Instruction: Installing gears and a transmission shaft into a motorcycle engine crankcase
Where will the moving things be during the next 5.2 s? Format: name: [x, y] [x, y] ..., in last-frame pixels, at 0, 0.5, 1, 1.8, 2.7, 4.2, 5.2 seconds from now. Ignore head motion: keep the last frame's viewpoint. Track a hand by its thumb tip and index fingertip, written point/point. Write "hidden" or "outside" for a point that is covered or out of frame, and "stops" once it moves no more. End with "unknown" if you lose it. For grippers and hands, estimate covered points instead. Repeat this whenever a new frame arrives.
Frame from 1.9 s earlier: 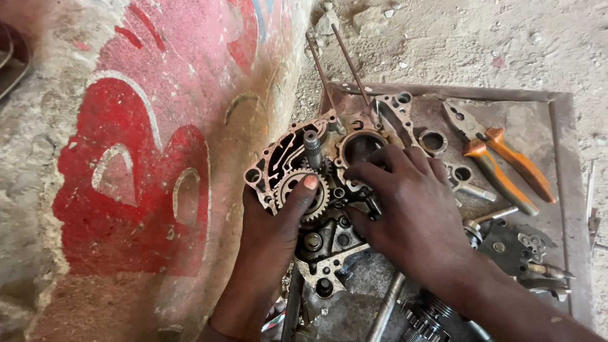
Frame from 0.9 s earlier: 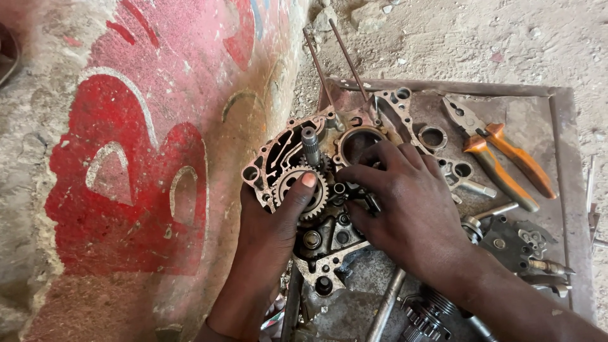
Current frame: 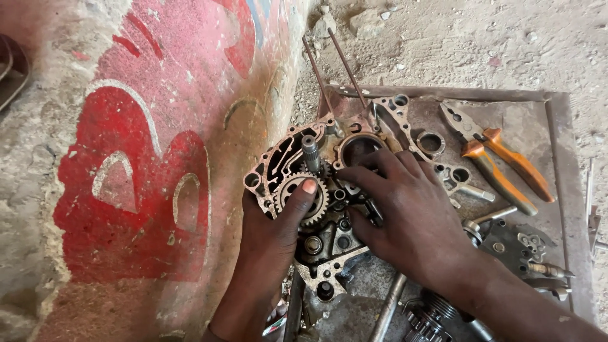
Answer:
grooved gear shift drum: [471, 233] [471, 233] [471, 233] [464, 275] [383, 208] [392, 190] [432, 158]
left hand: [308, 188]/[284, 167] [309, 188]/[277, 168] [308, 187]/[283, 167] [307, 187]/[277, 171] [314, 187]/[282, 174] [308, 187]/[273, 172] [299, 191]/[295, 177]
right hand: [356, 215]/[341, 173] [396, 185]/[385, 158] [478, 216]/[465, 202] [477, 298]/[439, 252] [396, 209]/[368, 176] [386, 224]/[379, 178] [434, 155]/[404, 164]

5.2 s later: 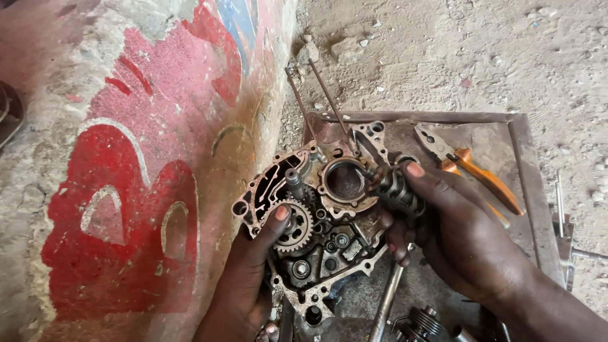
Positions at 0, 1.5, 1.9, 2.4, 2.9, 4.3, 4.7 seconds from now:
engine crankcase half with gears: [330, 215] [344, 216] [344, 215] [346, 214] [347, 216] [341, 216] [338, 216]
grooved gear shift drum: [399, 193] [381, 237] [378, 240] [382, 242] [377, 248] [371, 245] [371, 242]
left hand: [286, 219]/[283, 203] [318, 221]/[289, 202] [323, 225]/[293, 196] [327, 223]/[299, 195] [324, 224]/[299, 195] [323, 228]/[298, 190] [323, 229]/[295, 192]
right hand: [408, 182]/[382, 190] [384, 267]/[382, 231] [378, 269]/[362, 231] [387, 274]/[378, 235] [386, 275]/[372, 240] [394, 267]/[374, 242] [379, 272]/[379, 240]

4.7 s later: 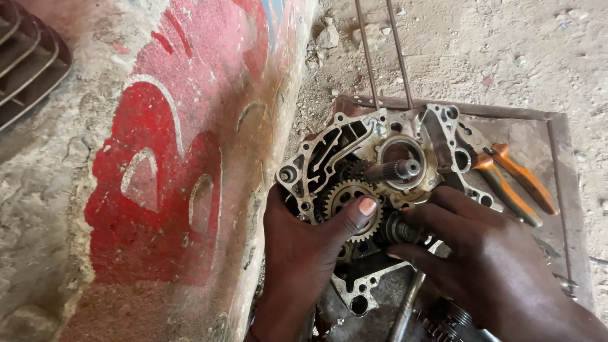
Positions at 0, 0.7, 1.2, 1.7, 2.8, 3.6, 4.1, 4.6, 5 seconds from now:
engine crankcase half with gears: [380, 198] [394, 205] [395, 201] [393, 200] [392, 203] [392, 204] [401, 198] [404, 196] [408, 199]
grooved gear shift drum: [399, 229] [399, 230] [399, 224] [403, 225] [403, 227] [406, 226] [437, 207] [457, 203] [459, 206]
left hand: [367, 209]/[330, 169] [374, 210]/[346, 179] [374, 206]/[336, 172] [372, 206]/[339, 177] [370, 207]/[340, 179] [369, 200]/[338, 171] [357, 198]/[336, 187] [369, 213]/[342, 194] [376, 218]/[347, 193]
right hand: [405, 259]/[408, 227] [388, 249]/[392, 183] [389, 240]/[389, 192] [389, 239]/[387, 188] [392, 233]/[385, 193] [392, 246]/[384, 192] [433, 235]/[403, 177] [442, 227]/[414, 177] [423, 214]/[414, 180]

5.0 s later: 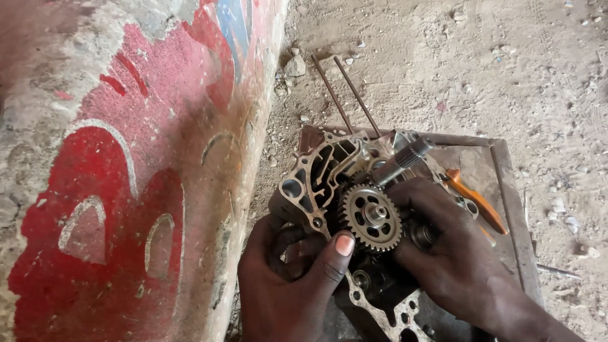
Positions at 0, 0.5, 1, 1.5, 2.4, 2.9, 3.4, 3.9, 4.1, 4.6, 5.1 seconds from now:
engine crankcase half with gears: [372, 228] [368, 229] [368, 230] [367, 230] [366, 230] [366, 230] [369, 230] [362, 221] [359, 220] stops
grooved gear shift drum: [420, 233] [408, 238] [400, 238] [396, 240] [392, 243] [390, 245] [397, 245] [406, 241] [403, 240] [394, 231] [395, 228]
left hand: [343, 250]/[314, 225] [333, 247]/[309, 214] [324, 244]/[307, 213] [310, 244]/[309, 210] [336, 240]/[312, 214] [337, 239]/[313, 213] [340, 237]/[316, 217] [349, 245]/[290, 196] [345, 246]/[284, 199] [331, 232]/[291, 205] [331, 230]/[292, 213]
right hand: [388, 242]/[377, 209] [380, 253]/[371, 206] [383, 252]/[364, 210] [376, 254]/[368, 214] [378, 260]/[366, 216] [369, 262]/[367, 218] [370, 276]/[367, 222] [401, 270]/[368, 214] [399, 271]/[365, 216] [375, 256]/[357, 194] [393, 254]/[360, 188]

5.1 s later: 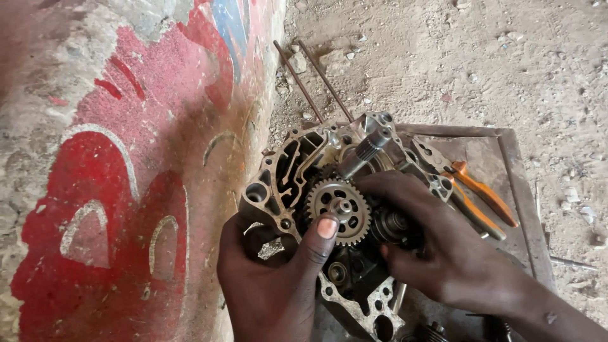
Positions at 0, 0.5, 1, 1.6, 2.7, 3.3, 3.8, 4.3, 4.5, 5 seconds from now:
engine crankcase half with gears: [350, 217] [346, 215] [337, 220] [338, 217] [334, 216] [338, 217] [337, 217] [338, 217] stops
grooved gear shift drum: [390, 225] [392, 221] [374, 235] [358, 243] [353, 244] [358, 244] [357, 245] [358, 246] [360, 246] [363, 249]
short steel shift fork shaft: [475, 241] [475, 241] [475, 241] hidden hidden [460, 227] hidden hidden hidden [377, 230]
left hand: [322, 231]/[283, 214] [321, 225]/[283, 209] [293, 225]/[264, 220] [286, 219]/[265, 206] [271, 212]/[258, 201] [270, 212]/[257, 205] [267, 214]/[261, 205] [266, 213]/[261, 208] [269, 213]/[262, 202] [273, 214]/[263, 207]
right hand: [389, 253]/[352, 185] [405, 255]/[380, 207] [381, 265]/[364, 223] [453, 210]/[452, 213] [443, 254]/[448, 241] [444, 240]/[428, 228] [448, 234]/[446, 224] [444, 227]/[440, 203] [457, 218]/[453, 207] [382, 248]/[380, 236]

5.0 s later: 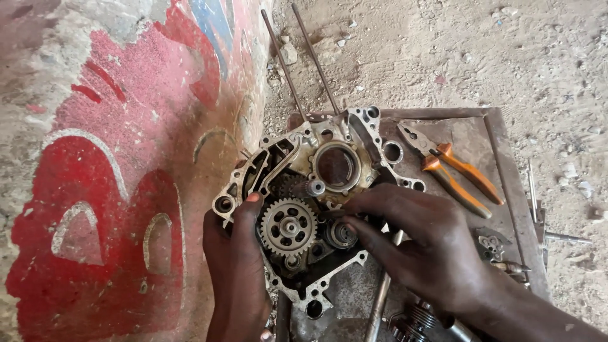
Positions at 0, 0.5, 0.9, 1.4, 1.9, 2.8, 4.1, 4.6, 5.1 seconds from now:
grooved gear shift drum: [342, 233] [334, 236] [334, 234] [338, 226] [348, 211] [348, 210] [352, 211] [351, 209] [358, 212]
short steel shift fork shaft: [338, 213] [317, 217] [316, 217] [315, 209] [326, 200] [331, 188] [339, 193] [340, 192] [329, 204]
left hand: [250, 205]/[246, 198] [248, 206]/[244, 199] [252, 205]/[243, 200] [249, 204]/[252, 206] [252, 216]/[263, 213] [253, 213]/[265, 215] [259, 218]/[266, 222] [258, 218]/[267, 217] [259, 217]/[268, 217]
right hand: [351, 231]/[347, 219] [338, 241]/[324, 220] [331, 235]/[316, 222] [325, 216]/[318, 202] [343, 187]/[331, 173] [338, 188]/[319, 171] [340, 226]/[327, 170] [341, 226]/[325, 170] [344, 189]/[335, 181]

